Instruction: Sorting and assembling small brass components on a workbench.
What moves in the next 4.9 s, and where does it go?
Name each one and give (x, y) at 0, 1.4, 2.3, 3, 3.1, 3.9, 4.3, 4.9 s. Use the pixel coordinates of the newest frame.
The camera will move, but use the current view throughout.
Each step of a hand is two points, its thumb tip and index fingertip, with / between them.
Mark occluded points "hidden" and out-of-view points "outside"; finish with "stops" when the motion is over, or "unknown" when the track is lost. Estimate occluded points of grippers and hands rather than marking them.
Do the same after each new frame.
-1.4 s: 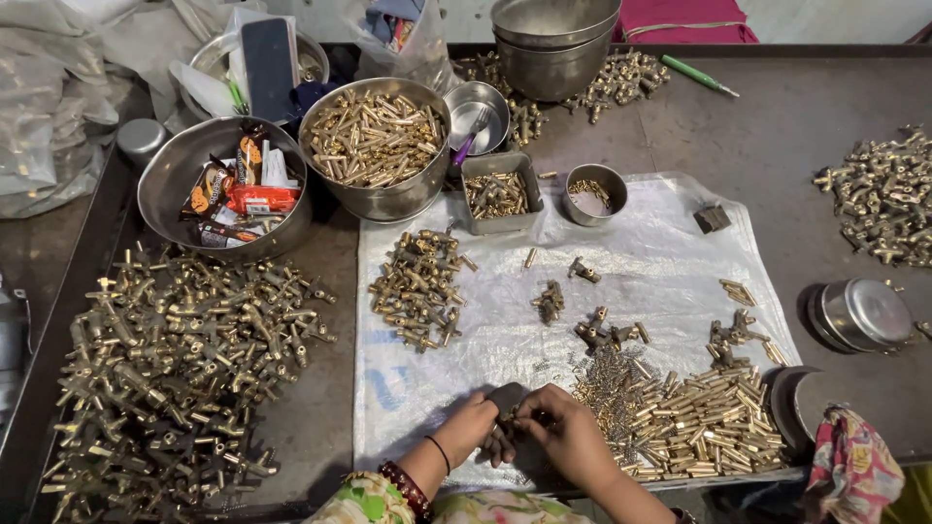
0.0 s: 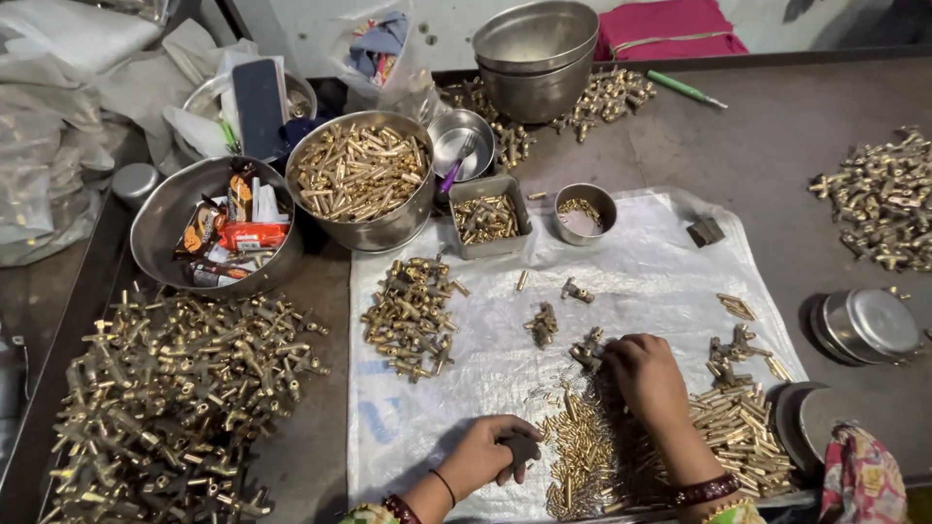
handful of brass valve fittings: (515, 442) (509, 440) (515, 444) (501, 447) (502, 446) (502, 458) (505, 458) (501, 449)
left hand: (530, 445)/(539, 441) (528, 456)/(534, 438) (533, 459)/(532, 452) (504, 418)/(516, 441) (508, 416)/(519, 440) (512, 411)/(518, 439) (518, 422)/(516, 457) (511, 414)/(523, 429)
right hand: (608, 360)/(610, 345) (535, 437)/(534, 429) (542, 434)/(540, 425) (529, 408)/(522, 391) (528, 406)/(525, 390) (520, 452)/(525, 439) (575, 376)/(582, 362) (561, 404)/(557, 390)

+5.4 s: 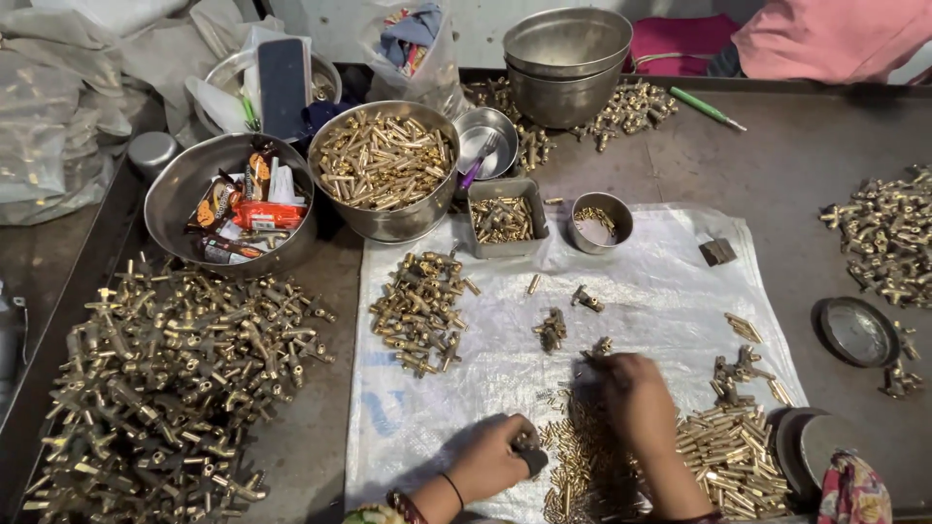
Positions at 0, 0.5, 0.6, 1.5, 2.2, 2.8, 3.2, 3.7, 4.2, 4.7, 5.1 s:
handful of brass valve fittings: (524, 442) (514, 447) (515, 447) (517, 445) (511, 462) (509, 455) (501, 475) (498, 471) (499, 460) (494, 458) (499, 465)
left hand: (540, 459)/(541, 449) (501, 471)/(495, 436) (499, 467)/(497, 437) (526, 464)/(533, 443) (528, 468)/(531, 468) (530, 470)/(531, 461) (524, 450)/(530, 461) (517, 440)/(526, 459) (512, 424)/(518, 453) (496, 423)/(506, 425) (502, 423)/(512, 438)
right hand: (603, 379)/(602, 363) (615, 353)/(616, 346) (612, 357)/(617, 348) (593, 422)/(587, 413) (621, 378)/(625, 372) (541, 441)/(536, 433) (540, 450)/(537, 431) (560, 408)/(567, 393) (546, 429)/(551, 410) (520, 453)/(524, 439) (521, 458)/(529, 451)

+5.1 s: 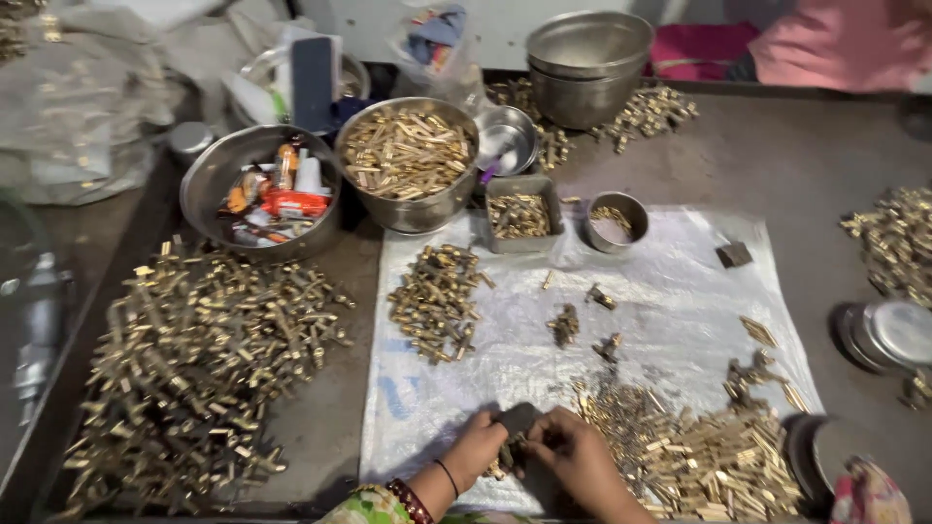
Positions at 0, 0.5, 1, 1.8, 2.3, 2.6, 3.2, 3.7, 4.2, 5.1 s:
handful of brass valve fittings: (508, 454) (194, 334) hidden hidden hidden hidden hidden hidden hidden hidden
bunch of dark brass fittings: (747, 377) (747, 377) (747, 377) (747, 377) (747, 377) (747, 377) (723, 354) (591, 322) (567, 329) (594, 356)
left hand: (513, 414)/(522, 429) (243, 346)/(206, 318) (513, 441)/(525, 397) (534, 435)/(540, 404) (545, 385)/(545, 346) (576, 369)/(558, 314) (575, 373)/(557, 315) (578, 371)/(556, 306) (582, 368)/(545, 304) (569, 416)/(561, 366)
right hand: (531, 448)/(538, 441) (637, 451)/(641, 446) (607, 452)/(614, 437) (615, 456)/(623, 443) (614, 457)/(623, 444) (634, 444)/(649, 431) (701, 345)/(717, 346) (591, 286)/(598, 271) (552, 331)/(550, 317) (638, 383)/(648, 363)

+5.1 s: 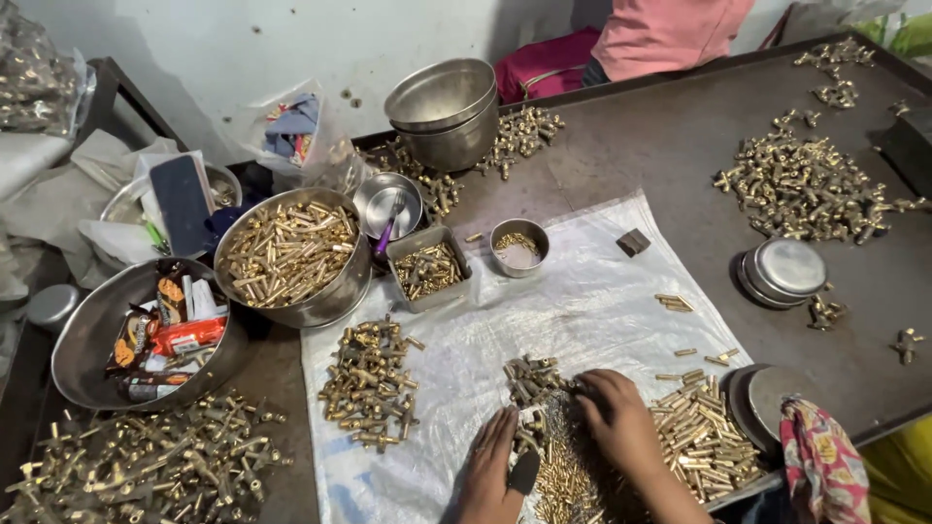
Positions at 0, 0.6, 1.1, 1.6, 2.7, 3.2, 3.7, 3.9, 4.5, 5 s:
handful of brass valve fittings: (530, 431) (475, 449) (483, 481) (491, 495) (507, 495) (514, 490) (497, 505) stops
left hand: (527, 457)/(506, 408) (484, 472)/(475, 423) (498, 496)/(503, 478) (501, 509)/(506, 486) (531, 507)/(533, 509) (529, 519)/(524, 497) (504, 475)/(515, 496) (500, 457)/(511, 495) (490, 453)/(509, 481) (495, 452)/(508, 474)
right hand: (580, 399)/(584, 376) (506, 435)/(506, 412) (490, 404)/(478, 383) (496, 492)/(496, 478) (565, 459)/(556, 437) (533, 483)/(529, 472) (540, 494)/(539, 481) outside/(527, 517) (525, 502)/(517, 480) (514, 493)/(512, 484)

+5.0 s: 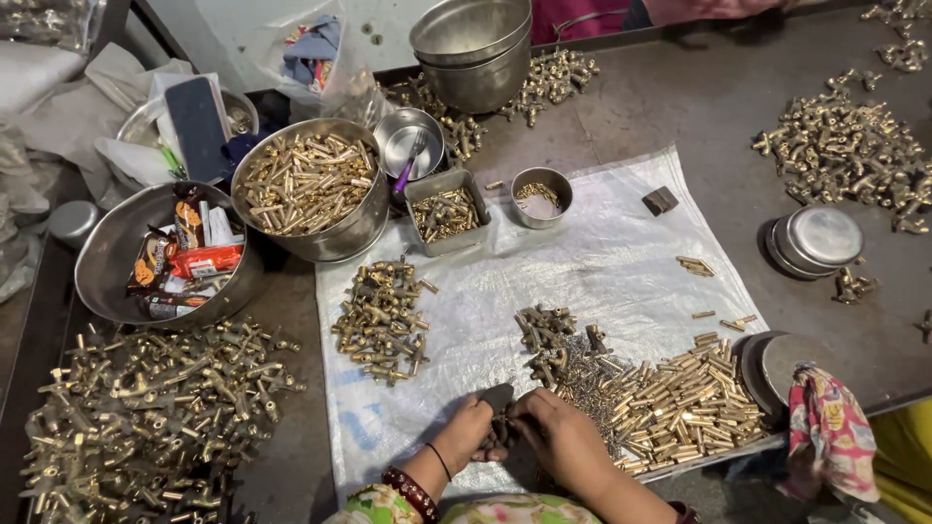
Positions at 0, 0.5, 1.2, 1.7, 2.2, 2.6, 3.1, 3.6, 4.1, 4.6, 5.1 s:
handful of brass valve fittings: (499, 431) (493, 441) (493, 414) (489, 418) (515, 411) (512, 412) (516, 415) (514, 413) (509, 412) (519, 418) (517, 426)
left hand: (503, 389)/(514, 410) (501, 401)/(508, 419) (504, 431)/(508, 400) (505, 437)/(501, 407) (522, 430)/(531, 413) (520, 419)/(528, 416) (518, 429)/(528, 417) (523, 428)/(530, 416) (520, 428)/(526, 420) (527, 435)/(533, 425) (518, 442)/(526, 423)
right hand: (520, 425)/(519, 417) (516, 436)/(519, 425) (530, 383)/(526, 366) (523, 398)/(514, 375) (543, 429)/(539, 411) (546, 429)/(534, 408) (539, 425)/(543, 420) (541, 412)/(538, 399) (546, 426)/(537, 418) (555, 402)/(552, 388) (537, 432)/(535, 421)

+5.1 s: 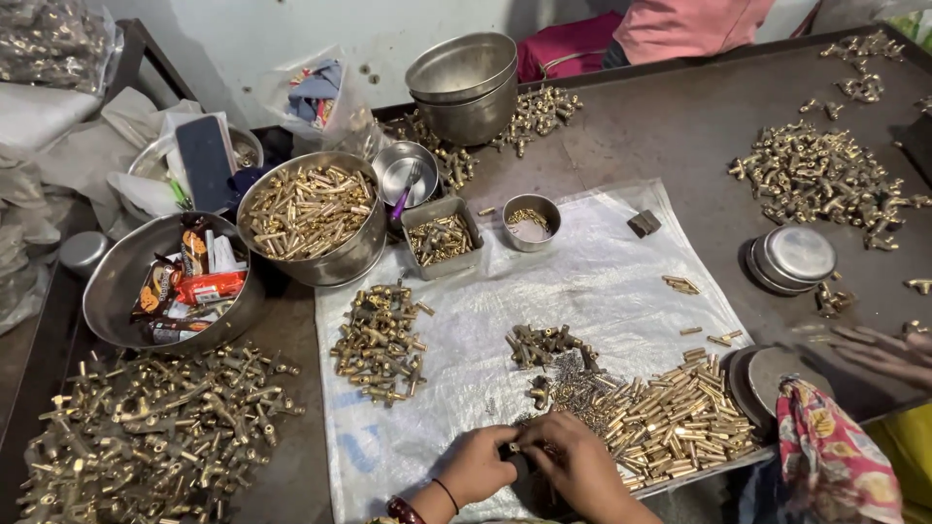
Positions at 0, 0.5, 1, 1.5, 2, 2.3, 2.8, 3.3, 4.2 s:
handful of brass valve fittings: (511, 450) (492, 448) (503, 451) (510, 442) (493, 441) (492, 445) (483, 445) (485, 451) (398, 393)
left hand: (513, 466)/(520, 446) (508, 434)/(520, 438) (519, 454)/(526, 448) (521, 457)/(525, 447) (498, 408)/(512, 431) (495, 407)/(507, 430) (486, 401)/(500, 423) (491, 419)/(505, 432) (437, 399)/(421, 392)
right hand: (530, 453)/(527, 442) (639, 391)/(653, 380) (621, 376)/(630, 367) (529, 433)/(523, 423) (535, 474)/(527, 458) (526, 484)/(517, 467) (504, 433)/(503, 423) (508, 442)/(510, 430) (611, 400)/(613, 380)

